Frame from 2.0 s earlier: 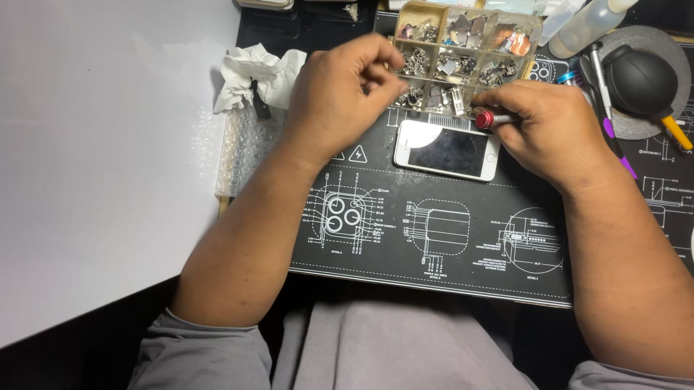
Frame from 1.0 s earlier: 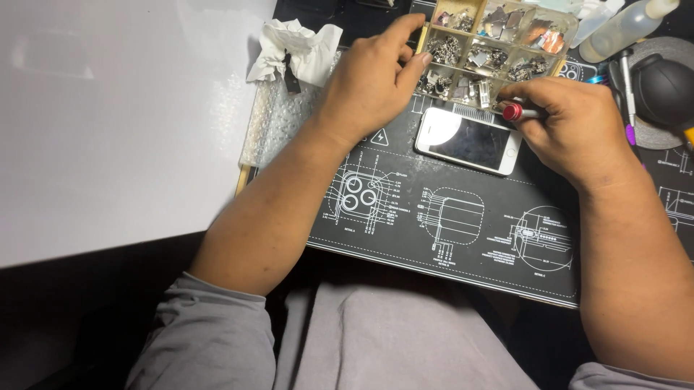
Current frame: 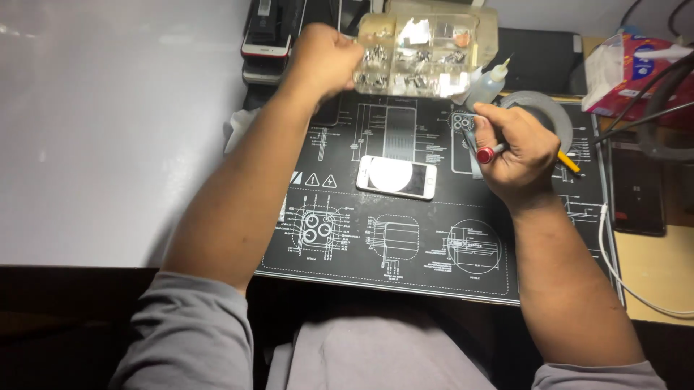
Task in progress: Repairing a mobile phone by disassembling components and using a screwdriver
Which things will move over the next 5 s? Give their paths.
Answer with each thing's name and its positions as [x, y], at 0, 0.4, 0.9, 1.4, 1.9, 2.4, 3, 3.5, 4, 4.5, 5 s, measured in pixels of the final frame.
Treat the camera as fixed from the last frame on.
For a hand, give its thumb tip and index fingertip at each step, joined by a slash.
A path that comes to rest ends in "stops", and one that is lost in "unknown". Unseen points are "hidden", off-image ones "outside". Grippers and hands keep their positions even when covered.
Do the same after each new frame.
clear compartment parts box: [415, 55] [430, 28] [428, 16] [418, 40] stops
red-capped silver screwdriver: [493, 151] [482, 153] [467, 156] [447, 169] [448, 168] [447, 168] [446, 167] [455, 161] [452, 161] [470, 151] [470, 150]
left hand: [355, 50]/[352, 66] [376, 15]/[373, 27] outside [301, 193]/[306, 177] [297, 218]/[325, 187] [301, 216]/[320, 221] [302, 213]/[323, 205] [346, 178]/[364, 147] [351, 183]/[380, 153] [384, 112]/[403, 93] [374, 101]/[387, 100]
right hand: [482, 117]/[477, 108] [466, 122]/[456, 120] [454, 136]/[447, 129] [434, 160]/[429, 153] [432, 161]/[429, 154] [432, 162]/[429, 155] [433, 163]/[428, 155] [441, 155]/[435, 150] [441, 156]/[434, 151] [455, 146]/[451, 140] [454, 145]/[450, 141]

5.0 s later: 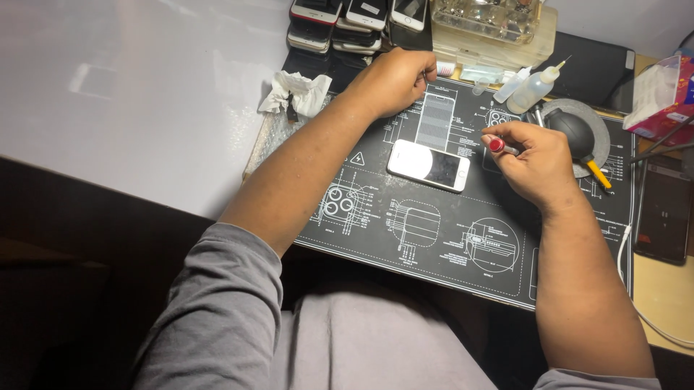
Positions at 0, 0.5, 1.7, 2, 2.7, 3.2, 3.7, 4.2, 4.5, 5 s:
red-capped silver screwdriver: [504, 147] [499, 151] [505, 143] [506, 138] [488, 110] [502, 116] [521, 122] [512, 133] stops
left hand: [417, 82]/[430, 83] [368, 126]/[404, 107] [445, 112]/[459, 105] [413, 107]/[429, 97] [349, 156]/[353, 163] [373, 124]/[381, 128] [402, 99]/[410, 96] [450, 145]/[446, 141] stops
right hand: [489, 140]/[485, 136] [486, 145]/[480, 139] [490, 138]/[487, 134] [489, 133]/[487, 133] [480, 103]/[470, 109] [489, 108]/[476, 116] [497, 123]/[495, 120] [495, 139]/[489, 130] stops

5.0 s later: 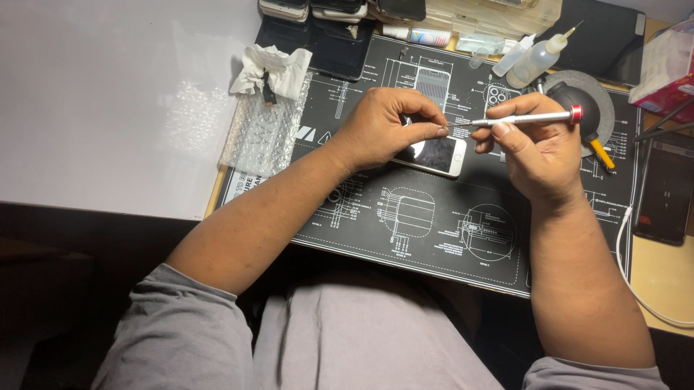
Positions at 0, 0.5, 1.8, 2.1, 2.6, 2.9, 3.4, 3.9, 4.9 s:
red-capped silver screwdriver: [518, 118] [519, 119] [544, 98] [540, 100] [520, 103] [519, 106] [513, 109] stops
left hand: [446, 131]/[444, 127] [446, 129]/[443, 126] [414, 90]/[420, 95] [394, 83]/[414, 85] [335, 103]/[349, 89] [346, 119]/[362, 102] [375, 96]/[386, 85] [404, 95]/[409, 80] [416, 117]/[427, 102]
right hand: [497, 125]/[492, 115] [497, 123]/[491, 115] [521, 98]/[521, 91] [516, 99]/[517, 93] [494, 105]/[495, 100] [492, 107]/[493, 103] [488, 111]/[484, 106] stops

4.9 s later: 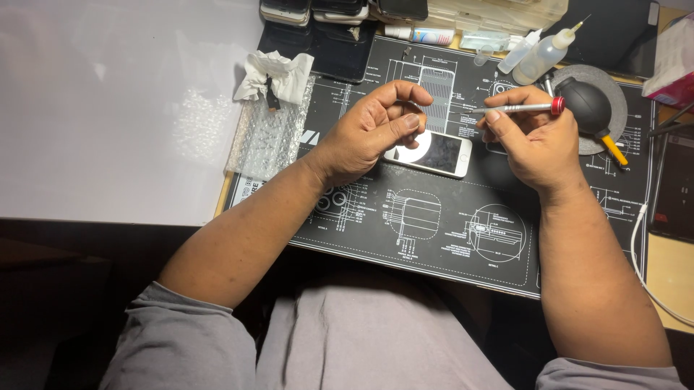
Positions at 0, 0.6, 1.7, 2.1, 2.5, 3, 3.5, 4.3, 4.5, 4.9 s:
red-capped silver screwdriver: [516, 107] [513, 108] [513, 108] [617, 85] [557, 82] [508, 115] [488, 132] stops
black-capped silver screwdriver: [549, 87] [549, 87] [549, 87] [549, 87] [549, 87] [549, 87] [549, 87] [601, 71] [616, 67] [540, 106]
left hand: [417, 120]/[428, 104] [415, 118]/[428, 100] [419, 124]/[435, 112] [386, 93]/[401, 83] [425, 62]/[420, 43] [430, 87]/[419, 68] [431, 91]/[423, 70] [428, 74]/[414, 70] [433, 79]/[419, 72] [447, 100]/[432, 88]
right hand: [490, 112]/[488, 107] [488, 112]/[486, 107] [488, 114]/[486, 107] [586, 79]/[593, 75] [551, 113]/[540, 98] [521, 122]/[519, 110] [563, 111]/[561, 114] [566, 90]/[574, 94] [621, 68]/[620, 59] [514, 112]/[525, 100]

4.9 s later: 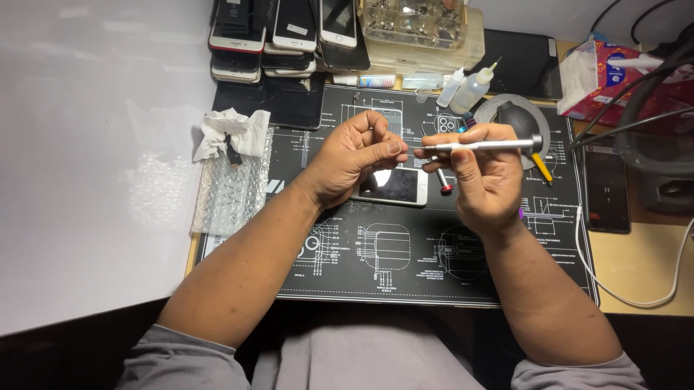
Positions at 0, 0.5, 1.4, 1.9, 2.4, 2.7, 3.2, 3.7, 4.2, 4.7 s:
clear compartment parts box: [414, 21] [414, 21] [414, 21] [414, 21] [414, 21] [414, 21] [414, 21] [428, 8] outside [377, 155]
black-capped silver screwdriver: [479, 145] [474, 142] [472, 144] [470, 145] [475, 136] [480, 129] [469, 140] [462, 147] [448, 166] [448, 166]
left hand: [400, 143]/[385, 133] [404, 148]/[390, 138] [396, 136]/[398, 130] [401, 150]/[403, 127] [393, 136]/[389, 112] [142, 151]/[302, 167] [374, 116]/[369, 129] [387, 60]/[391, 29] [378, 45]/[372, 44] [314, 193]/[307, 190]
right hand: [458, 151]/[466, 139] [457, 146]/[460, 139] [445, 148]/[452, 141] [445, 149]/[452, 141] [451, 140]/[457, 133] [459, 133]/[465, 126] [445, 141]/[454, 135] [458, 161]/[473, 158] [462, 140]/[478, 150] [434, 172]/[443, 171]

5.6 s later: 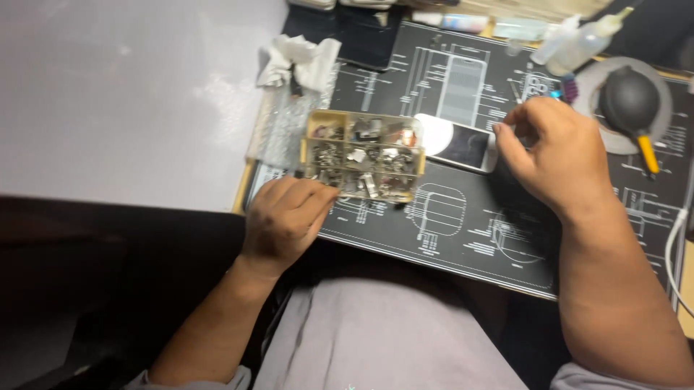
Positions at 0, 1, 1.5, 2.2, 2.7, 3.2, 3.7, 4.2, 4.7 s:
clear compartment parts box: [363, 155] [357, 159] [356, 159] [346, 157] [342, 147] [348, 149] [317, 156] stops
dark metal tweezers: hidden hidden hidden hidden hidden hidden hidden [570, 91] [564, 118]

